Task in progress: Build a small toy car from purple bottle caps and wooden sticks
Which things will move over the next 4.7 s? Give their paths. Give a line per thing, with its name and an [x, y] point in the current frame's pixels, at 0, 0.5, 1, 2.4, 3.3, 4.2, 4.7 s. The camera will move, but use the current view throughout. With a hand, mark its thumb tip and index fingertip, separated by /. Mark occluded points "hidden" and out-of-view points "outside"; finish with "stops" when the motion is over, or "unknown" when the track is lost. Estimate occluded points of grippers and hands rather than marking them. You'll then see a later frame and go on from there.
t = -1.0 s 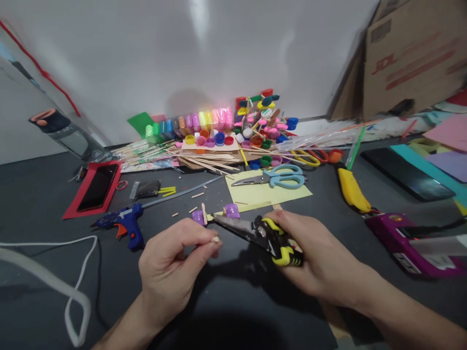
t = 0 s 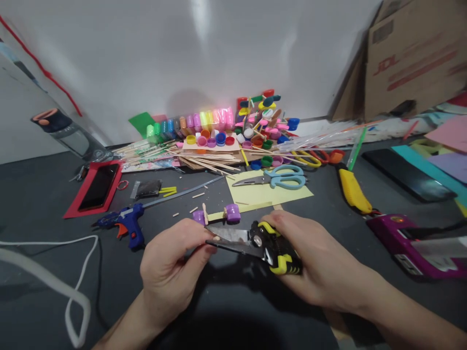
black and yellow snips: [263, 244] [265, 244] [264, 243] [267, 241] [272, 213] [260, 223] [259, 238]
short wooden stick: [193, 209] [193, 209] [193, 209] [193, 209] [193, 209] [203, 211] hidden
left hand: [211, 238]/[218, 246] [213, 239]/[219, 249] [211, 239]/[224, 250] [217, 238]/[223, 261] [181, 207]/[181, 211] [202, 206]/[202, 213] [216, 226]/[208, 224]
right hand: [276, 257]/[263, 241] [287, 255]/[271, 246] [280, 255]/[265, 240] [291, 249]/[276, 239] [277, 228]/[269, 213] [272, 237]/[261, 222] [276, 251]/[263, 239]

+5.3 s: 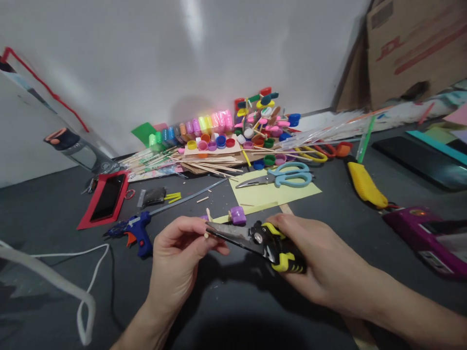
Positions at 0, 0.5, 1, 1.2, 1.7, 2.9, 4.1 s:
short wooden stick: hidden [218, 235] [211, 229] [214, 231] hidden [214, 234] [209, 228]
left hand: [219, 233]/[208, 231] [220, 228]/[215, 235] [215, 226]/[208, 235] [214, 226]/[209, 235] [219, 231]/[218, 238] [220, 234]/[214, 236] [214, 226]/[214, 233]
right hand: [283, 256]/[269, 243] [277, 247]/[267, 232] [279, 250]/[264, 228] [282, 252]/[264, 229] [288, 249]/[271, 235] [278, 253]/[267, 241] [277, 249]/[268, 235]

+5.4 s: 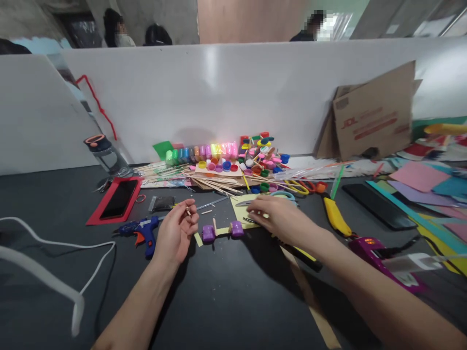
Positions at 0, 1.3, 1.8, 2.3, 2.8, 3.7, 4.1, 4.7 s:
short wooden stick: hidden [219, 235] hidden hidden hidden hidden hidden [233, 268]
short wooden stick: [188, 213] [217, 231] hidden hidden hidden hidden hidden [237, 251]
short wooden stick: [207, 212] [219, 221] [238, 225] [235, 226] [235, 226] [235, 226] [237, 225] [241, 243]
left hand: [193, 204]/[193, 202] [216, 221]/[219, 214] [238, 241]/[234, 241] [243, 239]/[227, 227] [243, 239]/[228, 227] [244, 238]/[228, 227] [242, 239]/[231, 229] [243, 246]/[245, 243]
right hand: [250, 212]/[248, 215] [230, 221]/[229, 226] [246, 226]/[243, 229] [243, 227]/[241, 230] [243, 225]/[240, 228] [243, 225]/[239, 228] [246, 224]/[243, 227] [249, 241]/[249, 248]

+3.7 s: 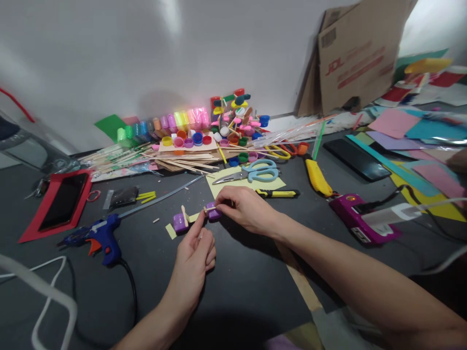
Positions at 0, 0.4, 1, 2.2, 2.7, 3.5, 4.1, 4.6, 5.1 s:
blue hot glue gun: [99, 235] [99, 235] [99, 235] [99, 235] [99, 235] [99, 235] [99, 235] [86, 238] [33, 203]
short wooden stick: hidden hidden [211, 257] hidden hidden [209, 243] stops
short wooden stick: [211, 209] [212, 207] [216, 229] [222, 224] [228, 203] [143, 225] [67, 277] [39, 336] outside
left hand: [219, 224]/[205, 209] [217, 225]/[207, 211] [219, 232]/[222, 227] [216, 227]/[224, 226] [222, 250]/[232, 248] [154, 232]/[150, 211] [84, 279]/[71, 260] [52, 337]/[39, 317] outside
right hand: [221, 205]/[216, 209] [224, 203]/[220, 208] [226, 224]/[227, 232] [230, 221]/[232, 227] [235, 206]/[236, 212] [151, 226]/[164, 234] [85, 251]/[109, 264] [88, 251]/[102, 237] [26, 230]/[34, 227]

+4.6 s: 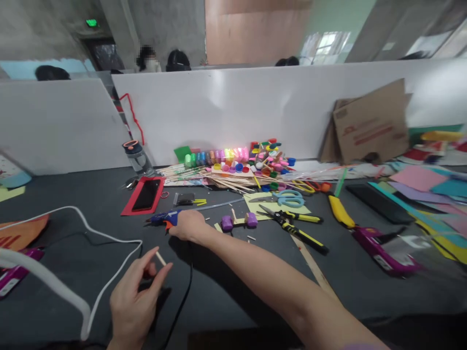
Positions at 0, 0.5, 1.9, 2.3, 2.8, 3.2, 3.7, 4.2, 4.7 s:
blue hot glue gun: [165, 220] [171, 186] [282, 196] [275, 205] [276, 209] [278, 209] [277, 208] [277, 210] [278, 212]
short wooden stick: [161, 259] [173, 267] [230, 210] stops
left hand: [164, 263]/[159, 249] [174, 264]/[167, 248] [233, 217]/[232, 200] stops
right hand: [168, 227]/[172, 222] [170, 198]/[170, 198] [290, 198]/[275, 210] [281, 202]/[268, 221] [282, 208]/[273, 229] [284, 211]/[272, 228] [281, 208]/[271, 224] [282, 211]/[271, 227] [281, 215]/[272, 230]

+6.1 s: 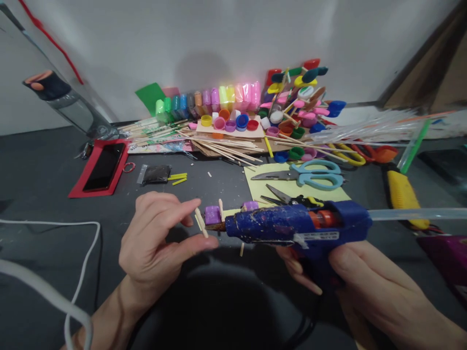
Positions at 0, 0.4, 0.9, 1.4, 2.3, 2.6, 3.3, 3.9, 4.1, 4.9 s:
short wooden stick: [202, 223] [201, 223] [201, 223] [200, 224] [202, 225] [201, 224] [199, 224] [201, 226] [203, 225] [185, 229]
left hand: [215, 236]/[205, 200] [215, 237]/[202, 202] [216, 239]/[202, 203] [214, 238]/[201, 203] [217, 239]/[203, 203] [217, 241]/[203, 203] [216, 241]/[200, 203] [219, 244]/[201, 203] [219, 243]/[205, 204] [209, 247]/[186, 205]

